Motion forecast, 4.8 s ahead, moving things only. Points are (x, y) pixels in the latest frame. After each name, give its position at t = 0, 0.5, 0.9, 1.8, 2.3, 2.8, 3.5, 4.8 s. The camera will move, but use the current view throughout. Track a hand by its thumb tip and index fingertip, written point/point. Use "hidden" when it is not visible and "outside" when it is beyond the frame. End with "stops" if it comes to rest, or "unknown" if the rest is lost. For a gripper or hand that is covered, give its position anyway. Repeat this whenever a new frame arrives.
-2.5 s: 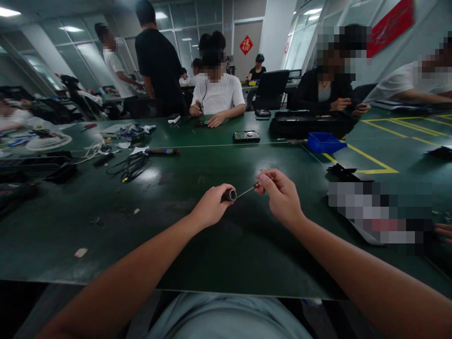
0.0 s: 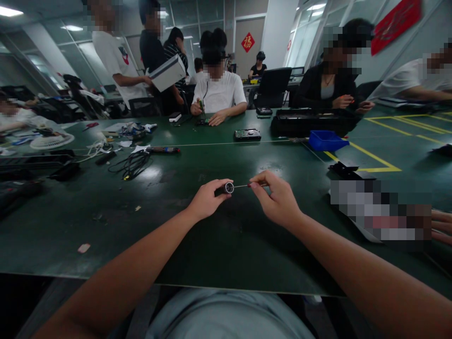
right hand: (253, 184)/(251, 185) (254, 183)/(248, 181) (255, 179)/(249, 179) (263, 166)/(260, 174) (260, 172)/(256, 176) (252, 180)/(251, 181) (257, 178)/(249, 177) (262, 170)/(258, 174)

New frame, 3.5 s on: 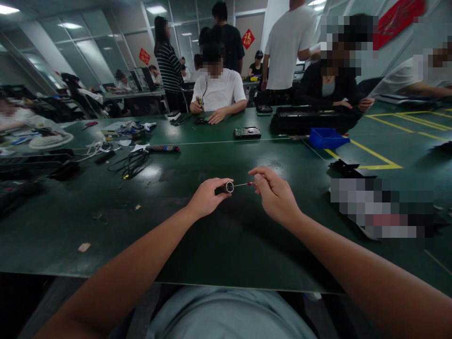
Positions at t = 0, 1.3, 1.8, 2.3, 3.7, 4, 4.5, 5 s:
right hand: (256, 176)/(249, 175) (262, 168)/(258, 172) (253, 176)/(253, 178) (255, 177)/(248, 177) (263, 166)/(259, 172) (257, 173)/(254, 176) (254, 175)/(253, 178) (254, 176)/(251, 178)

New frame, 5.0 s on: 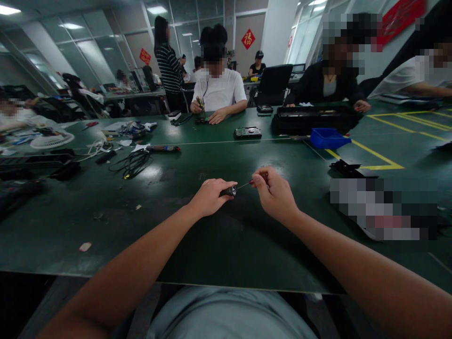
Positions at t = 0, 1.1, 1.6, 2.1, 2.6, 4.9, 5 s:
black cylindrical motor with silver rim: (229, 191) (228, 192) (231, 196) (223, 187) (171, 169) hidden hidden
left hand: (232, 197)/(238, 184) (234, 195)/(235, 191) (237, 200)/(238, 192) (229, 187)/(232, 181) (170, 158)/(175, 155) unknown

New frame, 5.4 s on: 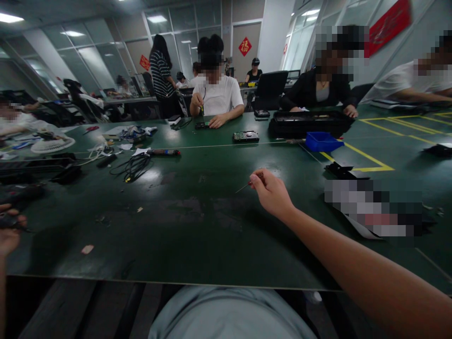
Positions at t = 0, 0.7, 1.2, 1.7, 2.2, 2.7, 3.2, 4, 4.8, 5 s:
black cylindrical motor with silver rim: hidden (52, 197) (146, 179) (222, 185) (225, 193) (224, 188) (225, 188) (227, 191) stops
right hand: (252, 176)/(250, 180) (251, 176)/(250, 180) (252, 176)/(251, 180) (254, 175)/(252, 179) (249, 178)/(249, 185) (255, 174)/(252, 175) (248, 180)/(252, 184) (254, 181)/(249, 180) (261, 167)/(258, 175) (263, 167)/(260, 174)

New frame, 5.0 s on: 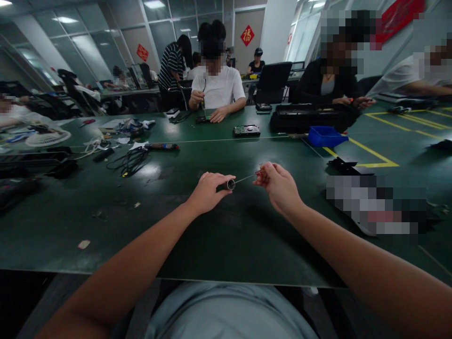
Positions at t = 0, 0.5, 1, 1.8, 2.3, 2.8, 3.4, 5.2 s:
black cylindrical motor with silver rim: (227, 185) (227, 187) (226, 187) (235, 190) (226, 184) (170, 164) hidden hidden
left hand: (230, 190)/(235, 178) (230, 193)/(235, 181) (229, 192)/(233, 181) (236, 193)/(238, 186) (236, 187)/(231, 186) (173, 155)/(176, 156) unknown
right hand: (265, 161)/(261, 168) (257, 170)/(254, 174) (253, 173)/(252, 176) (259, 167)/(257, 171) (260, 167)/(257, 170) (259, 167)/(256, 172) (256, 169)/(253, 173) (253, 171)/(251, 174)

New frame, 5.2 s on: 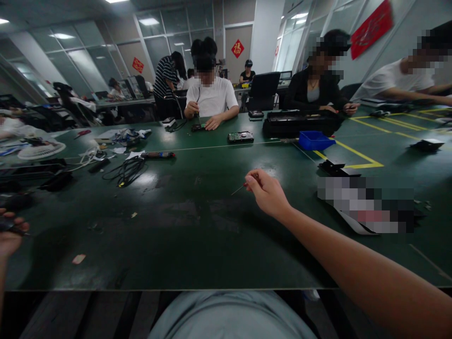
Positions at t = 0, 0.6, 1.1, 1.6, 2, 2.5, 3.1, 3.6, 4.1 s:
black cylindrical motor with silver rim: hidden hidden (28, 207) (152, 183) (220, 189) (225, 198) (221, 188) stops

